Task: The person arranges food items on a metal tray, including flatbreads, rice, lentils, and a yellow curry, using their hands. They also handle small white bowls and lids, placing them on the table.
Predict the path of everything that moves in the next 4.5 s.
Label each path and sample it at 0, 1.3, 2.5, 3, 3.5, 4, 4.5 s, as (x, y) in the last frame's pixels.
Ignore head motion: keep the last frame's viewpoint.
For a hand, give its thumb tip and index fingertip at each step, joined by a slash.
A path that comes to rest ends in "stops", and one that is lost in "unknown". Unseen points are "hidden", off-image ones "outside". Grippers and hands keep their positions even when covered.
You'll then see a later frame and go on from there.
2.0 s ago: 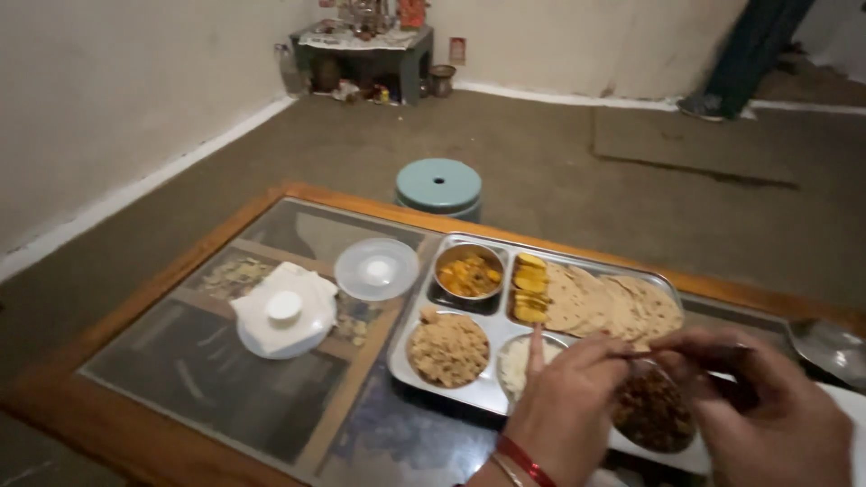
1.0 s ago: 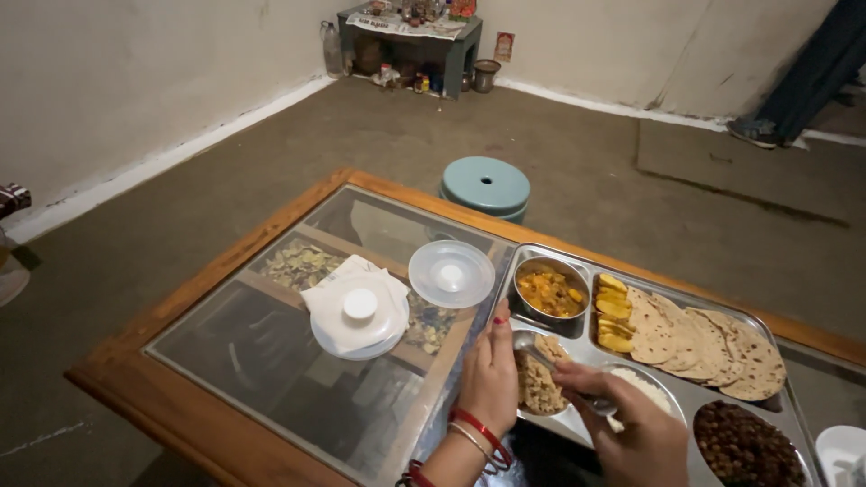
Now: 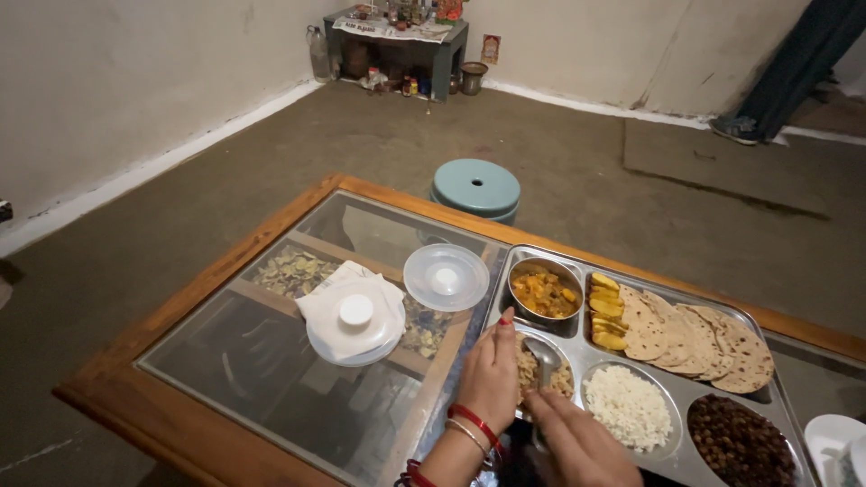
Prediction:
steel serving spoon: (544, 386) (540, 381) (601, 401) (602, 379) (558, 391) (598, 382) (783, 412)
left hand: (503, 320)/(511, 311) (494, 319)/(506, 308) (505, 320)/(511, 310) (510, 320)/(514, 312) (510, 323)/(517, 314) (524, 333)/(520, 308) (585, 371)/(568, 313)
right hand: (537, 448)/(536, 395) (561, 424)/(538, 390) (599, 426)/(596, 386) (603, 425)/(596, 381) (544, 437)/(545, 381) (608, 422)/(603, 376) (810, 433)/(776, 408)

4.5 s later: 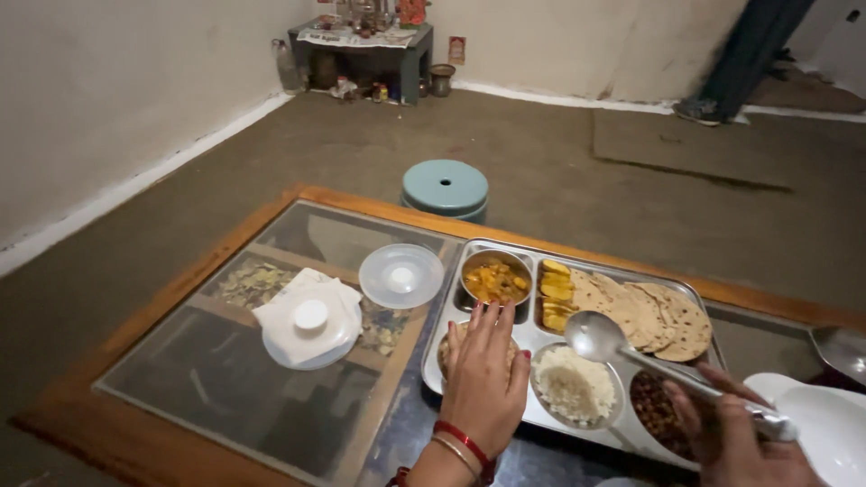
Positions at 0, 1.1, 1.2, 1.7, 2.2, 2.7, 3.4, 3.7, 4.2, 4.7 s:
steel serving spoon: (670, 371) outside outside outside outside outside stops
translucent lid with white knob: hidden outside outside outside outside outside outside outside (798, 411) outside
left hand: (523, 354)/(506, 301) outside outside outside outside outside outside outside/(650, 486) (826, 452)/(790, 381) outside
right hand: (733, 393)/(705, 373) outside outside outside outside outside outside outside (802, 437)/(797, 384) outside

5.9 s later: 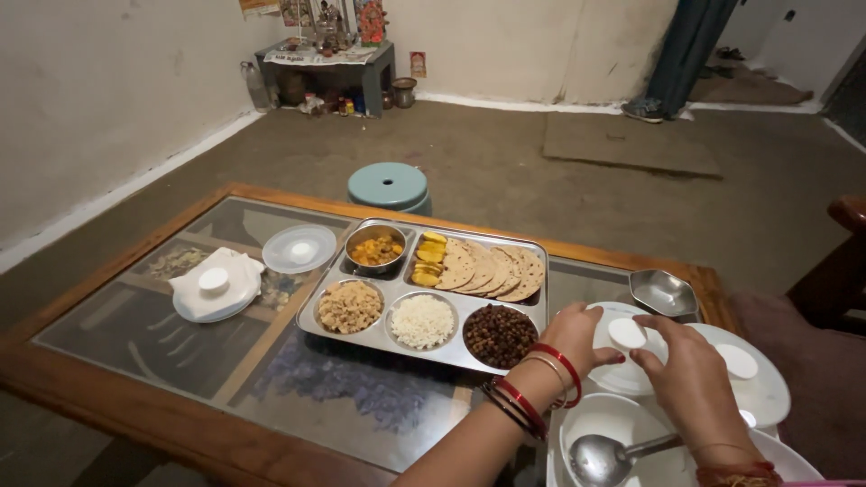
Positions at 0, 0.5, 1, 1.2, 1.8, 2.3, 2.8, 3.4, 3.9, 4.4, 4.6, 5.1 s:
translucent lid with white knob: (625, 341) (608, 342) (612, 340) (613, 344) (600, 340) stops
translucent lid with white knob: (735, 369) (735, 369) (735, 369) (735, 369) (735, 369) (735, 369) (753, 371) (727, 362) stops
left hand: (620, 361)/(597, 310) (612, 364)/(591, 317) (615, 365)/(595, 312) (617, 366)/(598, 312) (595, 377)/(580, 348) (575, 395)/(581, 387) (626, 387)/(610, 372) (668, 363)/(670, 340) (686, 395)/(670, 343) (677, 387)/(668, 349) (682, 402)/(668, 351) (708, 397)/(683, 325)
right hand: (633, 351)/(641, 320) (619, 352)/(627, 325) (623, 351)/(634, 328) (626, 352)/(636, 332) (666, 381)/(668, 369) (644, 421)/(646, 415) (752, 374)/(773, 359) (710, 365)/(729, 338) (757, 363)/(772, 371) (752, 382)/(778, 374) (749, 386)/(777, 374) (761, 389)/(763, 349)

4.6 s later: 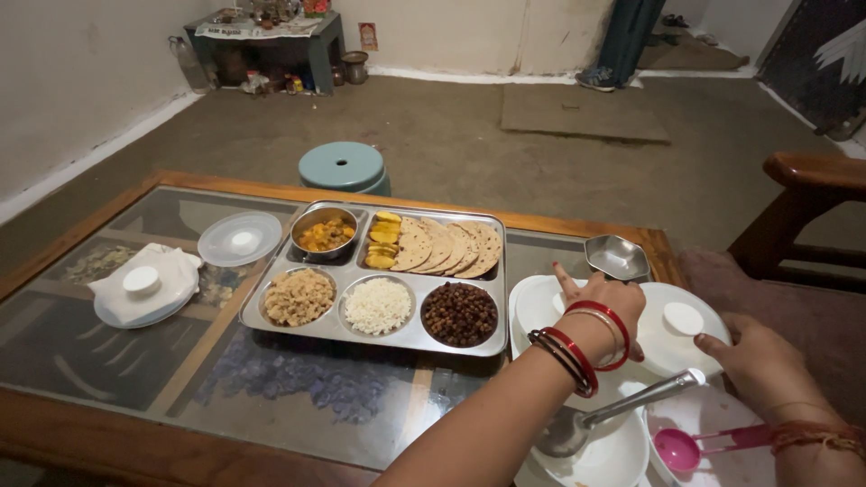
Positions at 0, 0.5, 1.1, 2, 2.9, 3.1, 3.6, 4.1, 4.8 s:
steel serving spoon: (622, 405) (622, 405) (622, 405) (577, 411) (616, 389) (604, 379) (608, 350) (654, 306) (637, 319)
pink plastic scoop: (713, 444) (713, 444) (713, 444) (712, 449) hidden hidden (508, 341) (566, 359) (575, 312)
left hand: (637, 362)/(623, 314) (660, 356)/(636, 287) (660, 366)/(638, 318) (705, 425)/(669, 382) (655, 345)/(639, 317) (640, 335)/(625, 305) (646, 301)/(627, 283) (690, 260)/(672, 244) (644, 294)/(633, 274)
right hand: (698, 340)/(723, 327) (708, 342)/(710, 303) (674, 336)/(679, 305) (769, 419)/(800, 397) (726, 312)/(733, 292) (668, 293)/(667, 275) (656, 286)/(656, 266) (674, 311)/(669, 290) (637, 335)/(637, 312)

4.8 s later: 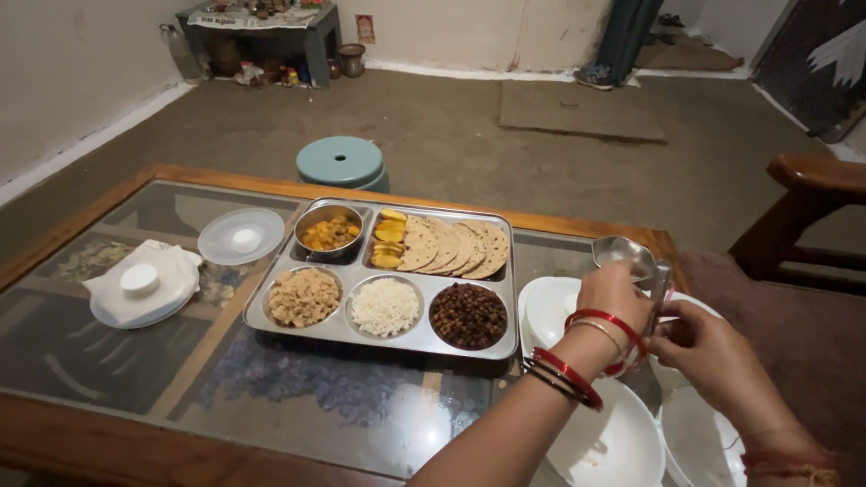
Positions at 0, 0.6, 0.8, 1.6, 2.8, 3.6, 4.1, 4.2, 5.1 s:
translucent lid with white knob: (241, 237) (241, 237) (241, 237) (241, 237) (241, 237) (241, 237) (241, 237) (232, 244) (282, 235)
left hand: (656, 299)/(644, 279) (638, 322)/(639, 305) (621, 327)/(625, 296) (495, 312)/(461, 233) (207, 277)/(164, 225) (190, 260)/(173, 241) (179, 262)/(169, 248) (172, 256)/(162, 240) (178, 235)/(183, 224)
right hand: (648, 340)/(647, 316) (654, 339)/(675, 303) (645, 329)/(695, 289) (530, 322)/(591, 280) (248, 289)/(280, 233) (232, 273)/(235, 233) (225, 260)/(225, 247) (212, 261)/(215, 247) (277, 245)/(291, 242)

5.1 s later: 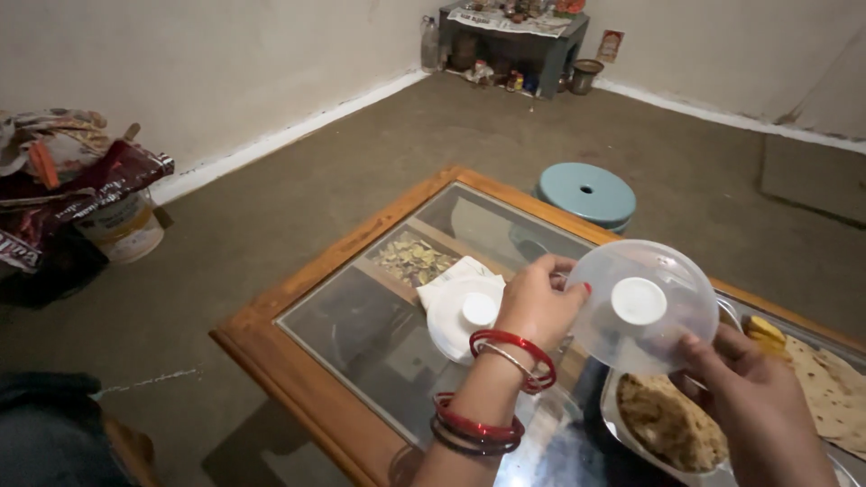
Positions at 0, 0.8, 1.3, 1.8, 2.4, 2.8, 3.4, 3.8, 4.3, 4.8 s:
translucent lid with white knob: (640, 306) outside outside outside outside outside outside outside outside outside
left hand: (585, 289)/(572, 270) outside/(821, 358) outside outside outside outside outside outside outside outside
right hand: (691, 341)/(682, 332) outside outside outside outside outside outside outside outside outside

